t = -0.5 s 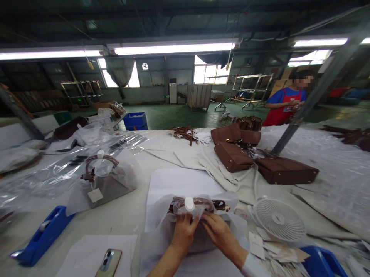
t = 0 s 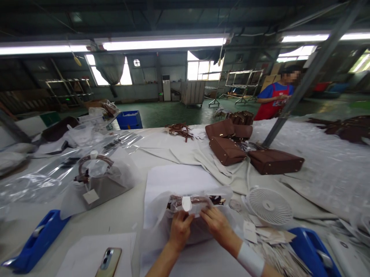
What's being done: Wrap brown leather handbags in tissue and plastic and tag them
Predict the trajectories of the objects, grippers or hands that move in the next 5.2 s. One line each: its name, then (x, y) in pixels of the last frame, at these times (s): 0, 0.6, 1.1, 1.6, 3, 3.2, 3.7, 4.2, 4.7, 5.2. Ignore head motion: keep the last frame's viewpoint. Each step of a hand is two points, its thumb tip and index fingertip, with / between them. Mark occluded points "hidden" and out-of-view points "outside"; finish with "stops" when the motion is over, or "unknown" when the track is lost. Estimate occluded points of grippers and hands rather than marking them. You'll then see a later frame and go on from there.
brown handbag wrapped in tissue: (194, 222) (189, 223) (189, 221) (189, 218) (187, 216) (188, 215) (187, 214) (193, 221) (192, 219) (192, 217)
piece of clear tape: hidden hidden hidden hidden hidden outside outside (267, 265) (194, 213) (191, 211)
left hand: (187, 217)/(194, 213) (193, 229)/(201, 218) (192, 229)/(200, 218) (192, 224)/(202, 214) (191, 230)/(200, 220) (191, 229)/(200, 220) (191, 228)/(200, 219) (190, 226)/(200, 214) (187, 227)/(193, 212) (189, 213)/(192, 203)
right hand: (204, 215)/(199, 213) (213, 233)/(203, 219) (260, 253)/(250, 234) (239, 215)/(232, 204) outside outside outside (240, 276)/outside (194, 209)/(194, 211) (191, 208)/(192, 212)

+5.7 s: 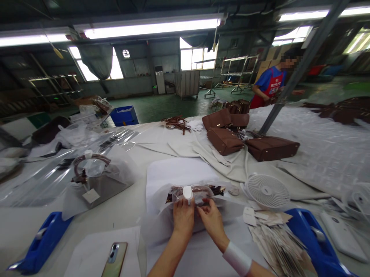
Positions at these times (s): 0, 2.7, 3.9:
paper hang tag with string: (249, 215) (254, 215) (237, 268)
left hand: (191, 206)/(193, 196) (195, 261)/(196, 254) (228, 260)/(231, 270)
right hand: (197, 206)/(200, 200) (256, 208)/(253, 208) (244, 256)/(238, 235)

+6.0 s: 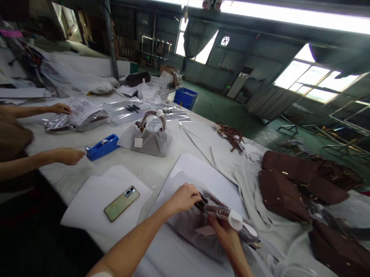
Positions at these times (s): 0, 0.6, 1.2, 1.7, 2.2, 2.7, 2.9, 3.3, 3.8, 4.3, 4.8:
paper hang tag with string: (206, 230) (197, 250) (204, 235) (203, 224) (200, 224) (204, 231) stops
left hand: (201, 198)/(201, 203) (201, 219)/(200, 229) (198, 216)/(199, 217) (194, 222)/(194, 226) (192, 226)/(190, 231) (206, 223)/(201, 224) (206, 217)/(200, 220) (208, 217)/(204, 222) (207, 214)/(204, 222) stops
right hand: (209, 212)/(208, 213) (207, 234)/(207, 233) (212, 234)/(206, 225) (213, 222)/(212, 219) (213, 225)/(210, 223) (213, 235)/(209, 229) (212, 231)/(209, 229) (209, 225)/(208, 223) stops

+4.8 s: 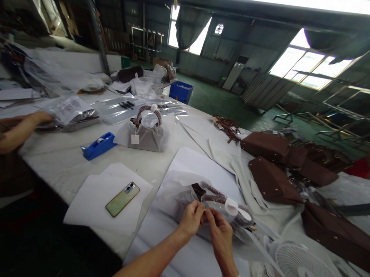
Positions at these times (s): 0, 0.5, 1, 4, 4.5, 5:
brown handbag wrapped in tissue: (211, 214) (211, 214) (211, 214) (156, 155) (172, 158) (172, 158)
paper hang tag with string: (203, 219) (201, 219) (201, 218) (137, 156) hidden hidden
left hand: (205, 202)/(203, 212) (207, 204)/(202, 210) (208, 207)/(200, 211) (151, 125)/(151, 118) unknown

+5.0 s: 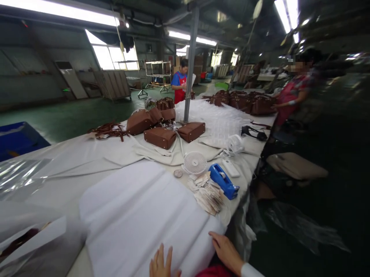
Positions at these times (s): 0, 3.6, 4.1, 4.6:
brown leather handbag: (160, 137) hidden (156, 134) (150, 148)

